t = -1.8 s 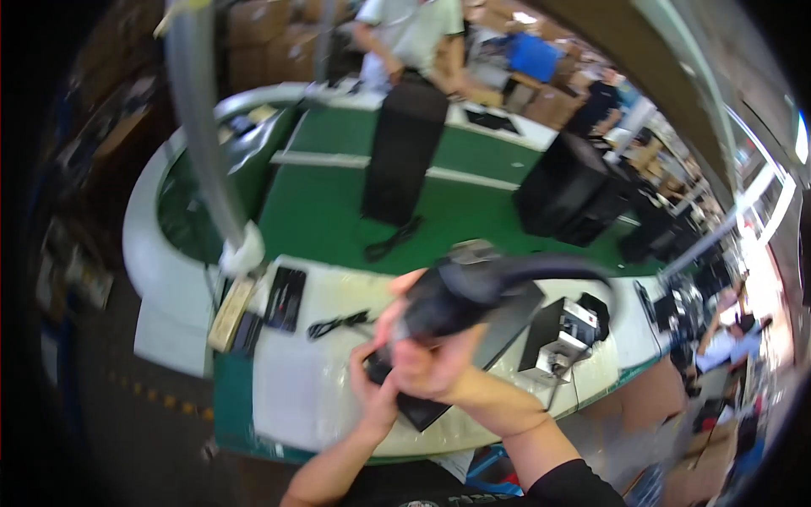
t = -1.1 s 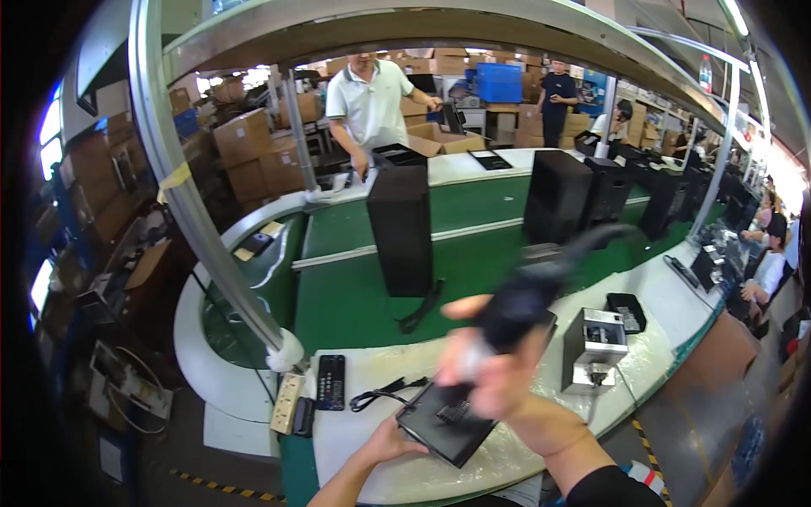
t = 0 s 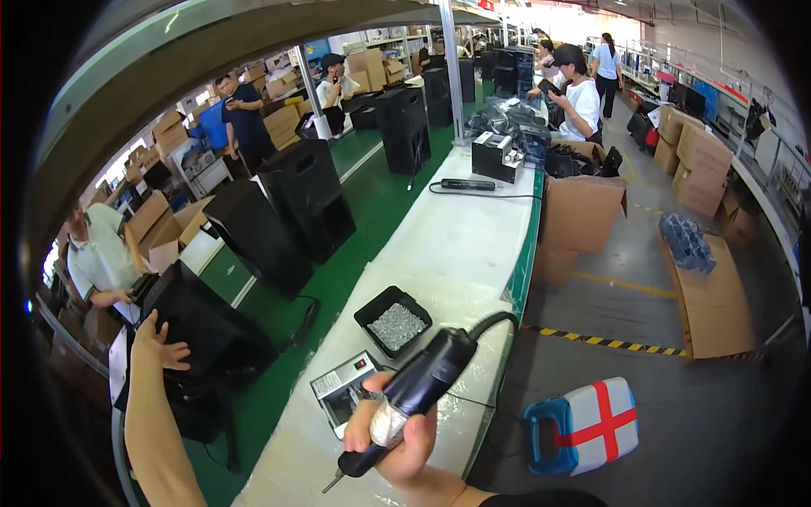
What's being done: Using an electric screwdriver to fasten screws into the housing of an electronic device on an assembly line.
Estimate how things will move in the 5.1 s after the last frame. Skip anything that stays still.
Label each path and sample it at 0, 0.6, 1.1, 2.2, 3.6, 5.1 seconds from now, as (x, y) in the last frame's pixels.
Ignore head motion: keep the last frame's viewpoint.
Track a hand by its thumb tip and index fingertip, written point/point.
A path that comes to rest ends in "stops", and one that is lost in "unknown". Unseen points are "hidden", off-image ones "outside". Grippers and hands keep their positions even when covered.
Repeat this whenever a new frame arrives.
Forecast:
black corded electric screwdriver: (408, 399) (402, 370) (419, 360) (454, 427) (150, 499) (367, 418)
black speaker housing: (257, 238) (255, 235) (272, 235) outside hidden outside
left hand: (154, 308)/(170, 326) (210, 203)/(218, 216) (241, 199)/(242, 213) unknown
right hand: (420, 414)/(371, 375) (429, 369)/(390, 344) (447, 356)/(422, 332) (438, 438)/(485, 397) outside/(130, 469) (355, 439)/(370, 394)

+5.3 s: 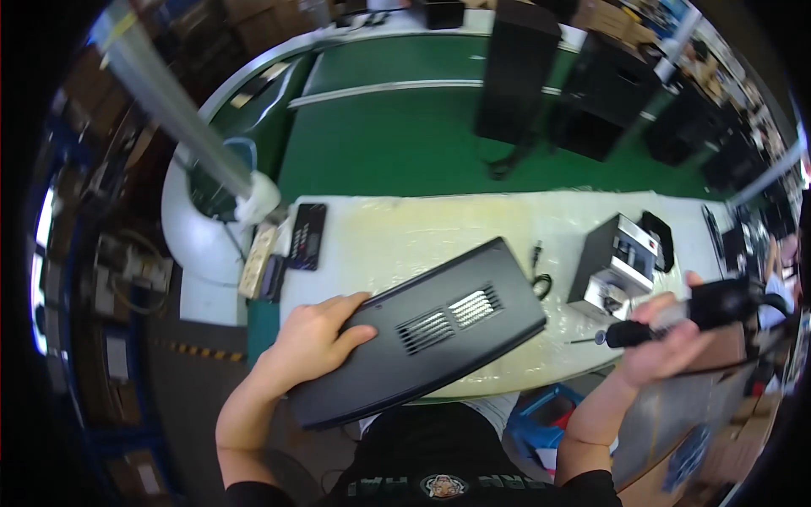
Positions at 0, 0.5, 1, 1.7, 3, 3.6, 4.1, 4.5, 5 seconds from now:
black corded electric screwdriver: (684, 313) (337, 234) (326, 197) (724, 246) hidden hidden hidden (693, 287) (725, 300)
black speaker housing: (418, 336) (380, 363) (378, 365) (394, 329) (486, 310) (491, 303) (497, 299) (420, 248) (475, 261)
left hand: (369, 332)/(365, 298) (379, 336)/(364, 310) (381, 337)/(360, 312) (258, 308)/(267, 287) (557, 270)/(554, 203) (557, 267)/(556, 207) (530, 243)/(516, 177) (297, 214)/(327, 193) (501, 183)/(502, 182)
right hand: (698, 322)/(707, 280) (301, 350)/(348, 153) (286, 298)/(315, 199) (715, 262)/(738, 228) unknown

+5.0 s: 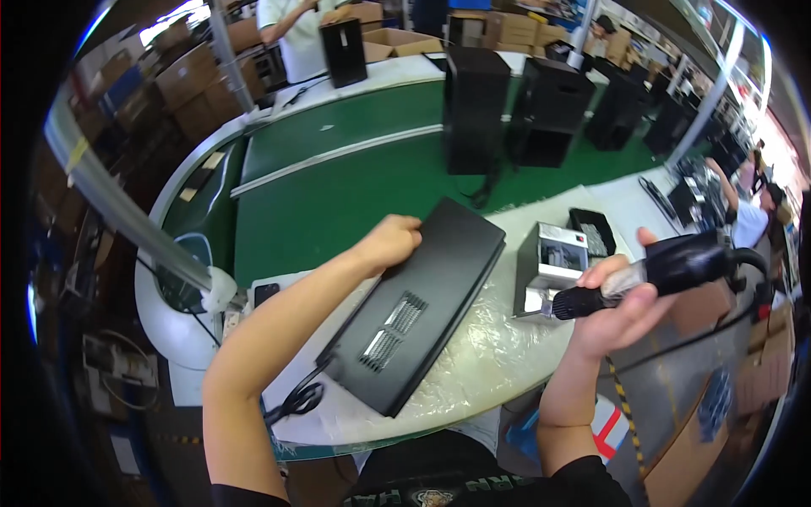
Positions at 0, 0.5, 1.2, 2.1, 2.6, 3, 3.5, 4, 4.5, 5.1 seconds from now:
black corded electric screwdriver: (646, 275) (447, 153) (395, 169) (605, 272) (406, 276) (310, 263) (290, 278) (628, 265) (587, 306) (288, 297)
black speaker housing: (416, 304) (414, 323) (416, 309) (408, 302) (419, 311) (414, 341) (429, 305) (418, 300) (434, 301) (416, 356)
left hand: (421, 231)/(425, 229) (407, 300)/(386, 291) (406, 303)/(383, 287) (340, 354)/(325, 333) (361, 353)/(344, 336) (366, 350)/(346, 334) (357, 356)/(338, 340) (347, 368)/(328, 338) (367, 361)/(342, 336) (382, 371)/(346, 337)
right hand: (654, 289)/(668, 241) (415, 190)/(463, 133) (374, 209)/(407, 151) (591, 275)/(622, 259) (388, 324)/(411, 201) (286, 320)/(322, 230) (281, 332)/(293, 242) (608, 270)/(646, 253) (595, 325)/(582, 254) (265, 354)/(283, 267)

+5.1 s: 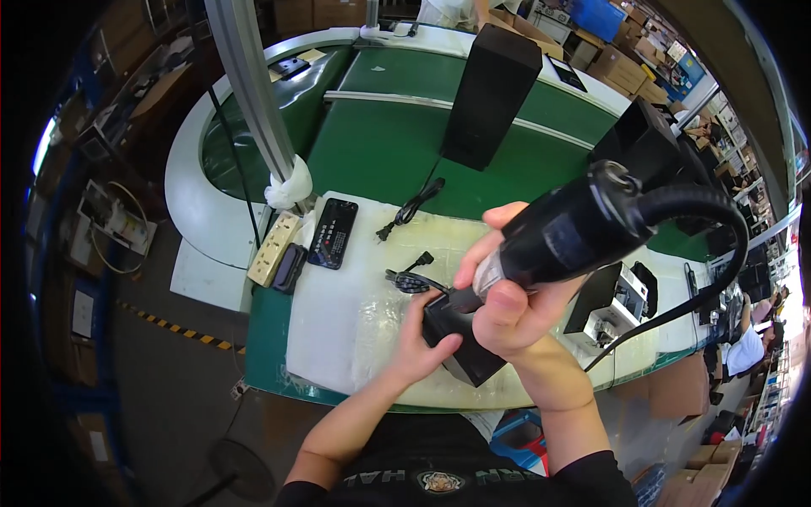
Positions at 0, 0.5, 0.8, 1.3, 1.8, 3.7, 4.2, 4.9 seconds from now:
black corded electric screwdriver: (551, 241) (457, 216) (726, 341) (688, 354) (683, 348) (665, 323) (712, 275) (599, 148)
black speaker housing: (479, 332) (509, 274) (534, 238) (607, 155) (629, 171) stops
black speaker housing: (636, 142) (636, 142) (636, 142) (636, 142) (636, 142) (349, 287) (403, 332) (420, 336)
left hand: (460, 337)/(434, 289) (429, 353)/(437, 294) (477, 288)/(475, 263) (599, 111)/(581, 134) (657, 110)/(645, 109) (262, 258)/(272, 243) (315, 368)/(325, 356) (482, 294)/(467, 241)
right hand: (509, 296)/(516, 201) (445, 285)/(483, 175) (726, 376)/(725, 296) (695, 375)/(702, 346) (691, 359)/(686, 347) (657, 321)/(680, 322) (733, 291)/(733, 242) (577, 163)/(612, 137)

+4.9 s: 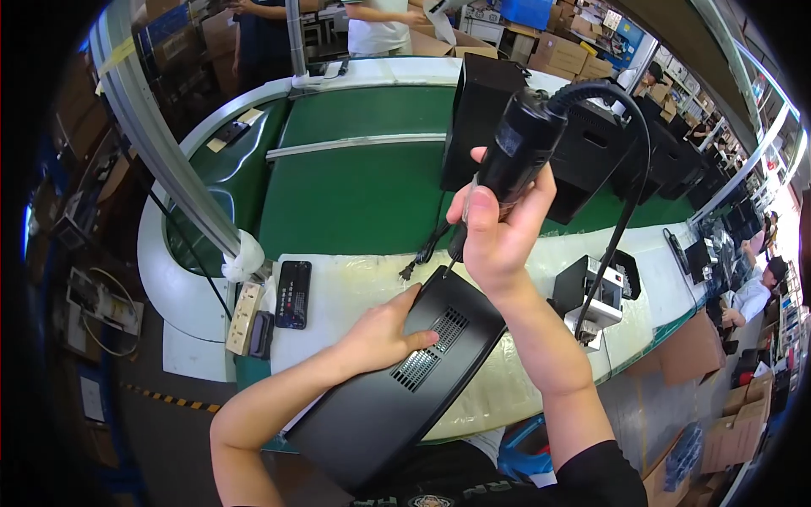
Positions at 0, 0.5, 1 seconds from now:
black corded electric screwdriver: (507, 165) (455, 158) (669, 320)
black speaker housing: (399, 378) (385, 376) (384, 367)
left hand: (435, 335)/(413, 284) (426, 340)/(410, 287) (364, 383)/(360, 349)
right hand: (482, 191)/(524, 146) (428, 202)/(481, 139) (653, 316)/(682, 311)

